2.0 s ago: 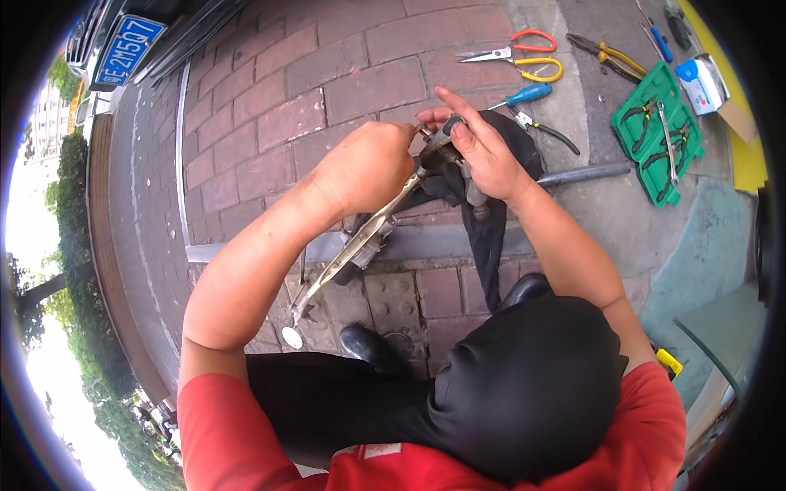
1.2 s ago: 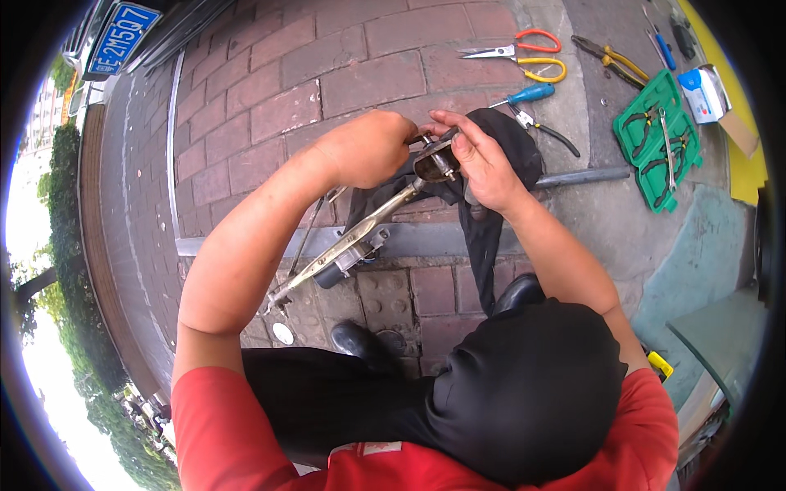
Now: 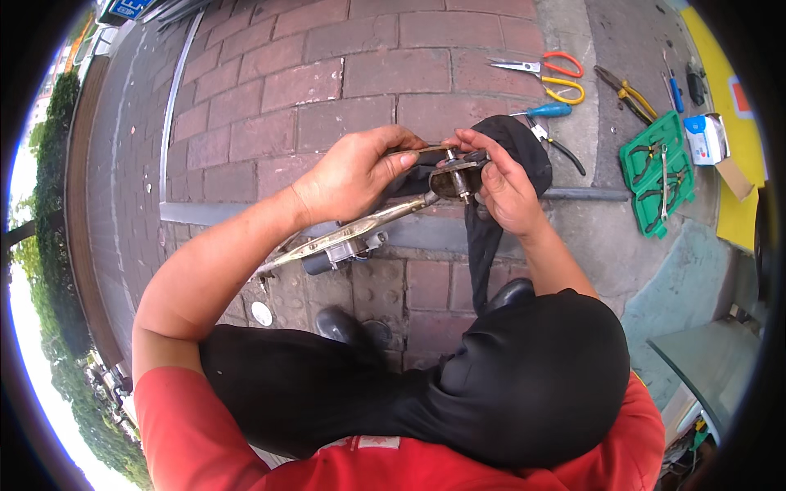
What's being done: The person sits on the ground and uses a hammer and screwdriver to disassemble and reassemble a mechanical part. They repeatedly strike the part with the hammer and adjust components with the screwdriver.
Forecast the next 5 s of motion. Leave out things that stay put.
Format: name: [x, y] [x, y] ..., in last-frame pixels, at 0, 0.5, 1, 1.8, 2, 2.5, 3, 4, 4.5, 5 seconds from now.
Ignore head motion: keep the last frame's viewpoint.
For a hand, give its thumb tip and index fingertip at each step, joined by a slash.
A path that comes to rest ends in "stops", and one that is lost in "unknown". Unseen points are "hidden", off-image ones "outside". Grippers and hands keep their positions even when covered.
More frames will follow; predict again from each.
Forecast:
metal wiper motor and linkage assembly: [350, 231] [350, 230] [333, 207] [327, 185] [324, 183] [329, 174] [357, 200] [343, 169] [356, 181] [354, 201]
left hand: [413, 157]/[415, 147] [341, 177]/[337, 162] [346, 269]/[318, 201] [316, 214]/[321, 181] [283, 209]/[300, 178] [294, 240]/[286, 194] [312, 284]/[315, 231] [332, 278]/[310, 222] [325, 289]/[316, 229] [330, 301]/[321, 233]
right hand: [489, 163]/[461, 133] [502, 158]/[467, 147] [441, 79]/[425, 97] [432, 61]/[438, 89] [439, 77]/[442, 102] [439, 81]/[440, 104] [493, 60]/[481, 82] [401, 102]/[399, 102] [482, 22]/[471, 29] outside

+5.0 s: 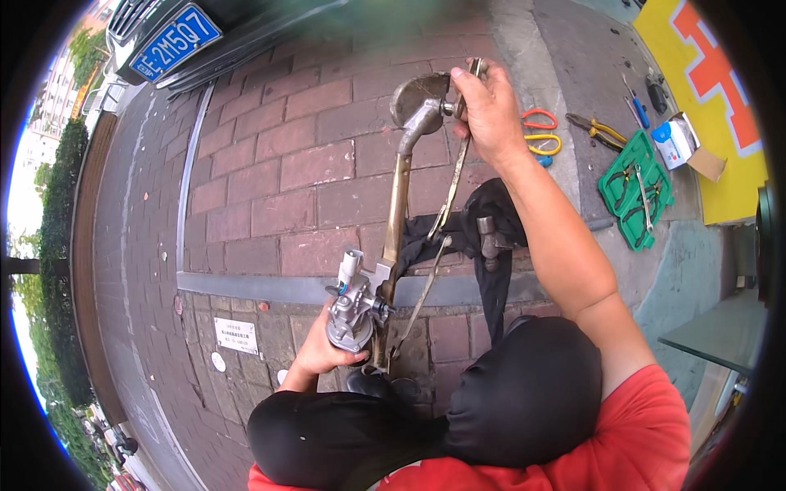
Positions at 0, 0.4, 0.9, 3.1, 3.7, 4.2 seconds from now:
metal wiper motor and linkage assembly: [387, 264] [384, 267] [378, 280] [331, 291] stops
left hand: [366, 356]/[351, 298] [357, 359]/[348, 302] [313, 285]/[364, 270] [312, 186]/[331, 206] [308, 198]/[327, 215] [310, 206]/[325, 214]
right hand: [457, 68]/[462, 67] [454, 105]/[454, 118] [456, 98]/[458, 99] [389, 31]/[365, 59] [370, 136]/[347, 152] [369, 140]/[337, 161]

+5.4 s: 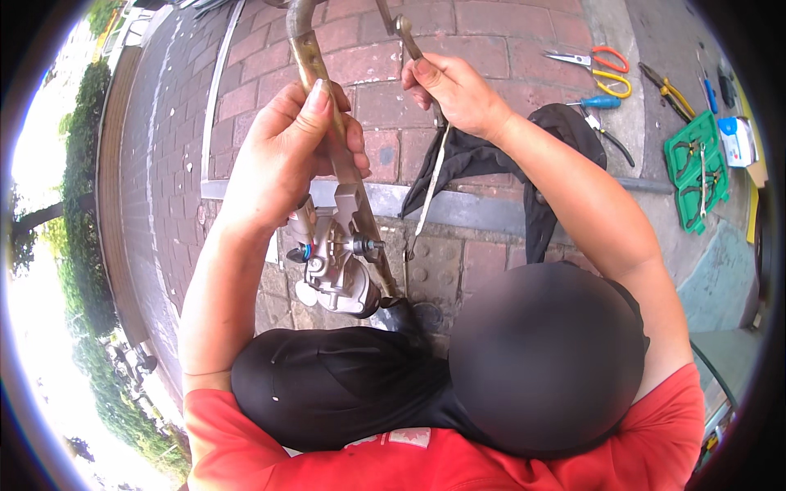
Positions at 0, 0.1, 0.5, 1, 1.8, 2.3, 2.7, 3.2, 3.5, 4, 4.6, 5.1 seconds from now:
metal wiper motor and linkage assembly: [350, 190] [350, 195] [357, 201] [359, 191] [344, 181] [341, 170] [346, 166] [357, 160] [351, 156] [355, 156] [354, 152] [346, 158]
left hand: [326, 84]/[348, 104] [324, 84]/[348, 106] [319, 80]/[353, 105] [337, 97]/[360, 112] [321, 79]/[341, 96] [315, 70]/[330, 91] [324, 64]/[337, 86] [337, 59]/[349, 84] [330, 59]/[344, 81] [336, 57]/[350, 80] [330, 59]/[340, 79] [323, 60]/[331, 80]
right hand: [412, 66]/[402, 89] [420, 63]/[411, 87] [449, 60]/[441, 75] [403, 90]/[412, 94] [373, 78]/[369, 68] [389, 162]/[373, 111] [410, 159]/[383, 112] [403, 106]/[392, 108] [396, 163]/[378, 156] [414, 198]/[380, 122] [405, 197]/[377, 136] [407, 184]/[392, 155]

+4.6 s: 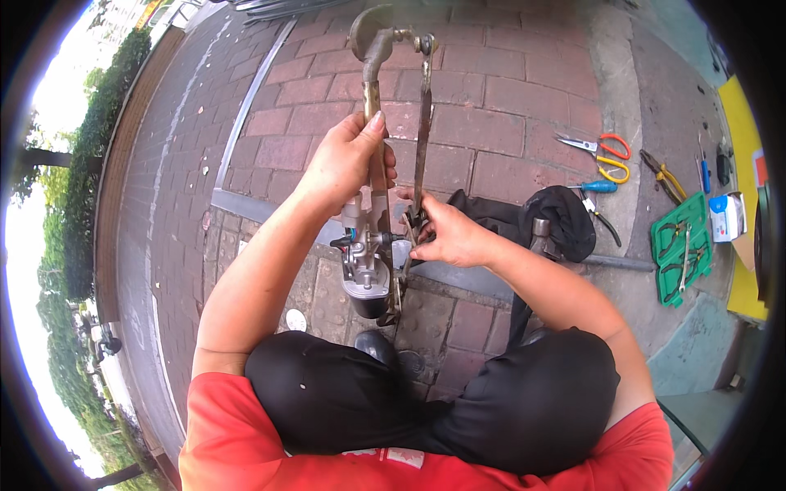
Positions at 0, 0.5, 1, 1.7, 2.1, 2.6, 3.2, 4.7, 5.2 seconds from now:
metal wiper motor and linkage assembly: [379, 203] [374, 206] [366, 201] [367, 206] [378, 213] [376, 213] [379, 222] [390, 257] [385, 213]
left hand: [381, 117]/[383, 135] [375, 116]/[375, 134] [355, 109]/[357, 132] [360, 109]/[363, 135] [386, 114]/[384, 138] [385, 119]/[381, 144] [389, 136]/[386, 157] [442, 194]/[420, 201] [458, 209]/[439, 199]
right hand: [414, 251]/[400, 192] [420, 240]/[411, 212] [420, 228]/[414, 199] [416, 247]/[406, 220] [422, 222]/[410, 195] [409, 226]/[398, 199] [407, 233]/[396, 207] [522, 147]/[512, 131] [515, 195]/[518, 188]

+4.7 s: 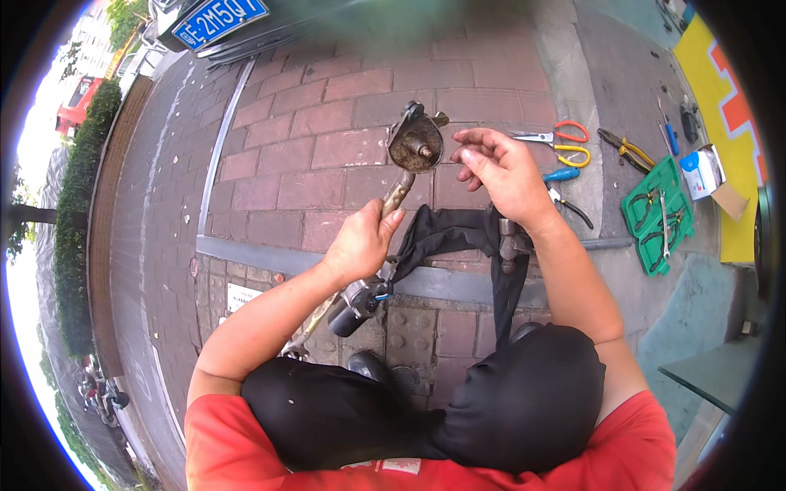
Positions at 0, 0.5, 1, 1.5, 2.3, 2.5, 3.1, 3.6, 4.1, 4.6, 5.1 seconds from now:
metal wiper motor and linkage assembly: [362, 280] [354, 238] [381, 232] [383, 232] [386, 243] [387, 244] [390, 250] [399, 251] [408, 265] stops
left hand: [400, 212]/[381, 222] [421, 224]/[403, 218] [440, 228]/[424, 223] [442, 231]/[425, 225] [442, 233]/[432, 226] [444, 233]/[435, 227] [452, 230]/[441, 231] [453, 247]/[441, 232] [412, 213]/[410, 205] [437, 209]/[432, 198] [453, 237]/[448, 220]
right hand: [465, 154]/[455, 141] [473, 201]/[475, 193] [490, 206]/[487, 198] [501, 193]/[494, 168] [476, 187]/[489, 181] [477, 189]/[487, 181] [481, 189]/[495, 186] [536, 213]/[533, 195] [551, 201]/[560, 199] [539, 256]/[529, 238] [536, 254]/[530, 237]

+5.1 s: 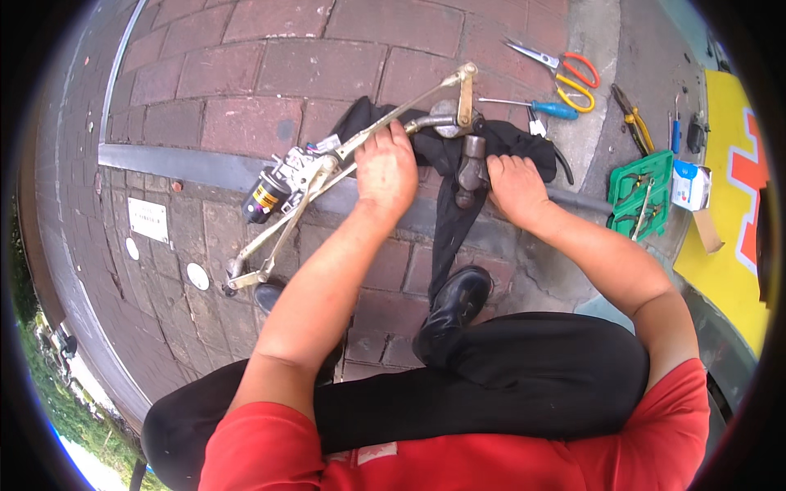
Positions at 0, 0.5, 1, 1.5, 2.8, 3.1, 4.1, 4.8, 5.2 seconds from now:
metal wiper motor and linkage assembly: [332, 176] [303, 150] [289, 157] [305, 161] [323, 166] [322, 170] [318, 176] [298, 180] [259, 164]
ball-peen hammer with metal handle: [475, 172] [520, 176] [570, 105] [574, 100] [494, 64] [477, 68] [471, 58] [485, 69] [502, 4]
black cloth rag: [450, 156] [478, 165] [510, 143] [496, 146] [475, 151] stops
left hand: [397, 143]/[394, 120] [387, 116]/[382, 106] [411, 110]/[415, 99] [432, 103]/[421, 98] [432, 119]/[419, 115] [432, 123]/[419, 118] [429, 129]/[417, 121] [408, 138]/[399, 119] [371, 113]/[359, 96]
right hand: [496, 186]/[493, 164] [536, 187]/[535, 152] [585, 124]/[583, 70] [590, 145]/[578, 55] [522, 94]/[522, 49] [506, 94]/[498, 45] [494, 94]/[482, 48] [494, 76]/[491, 45] [544, 11]/[534, 38]

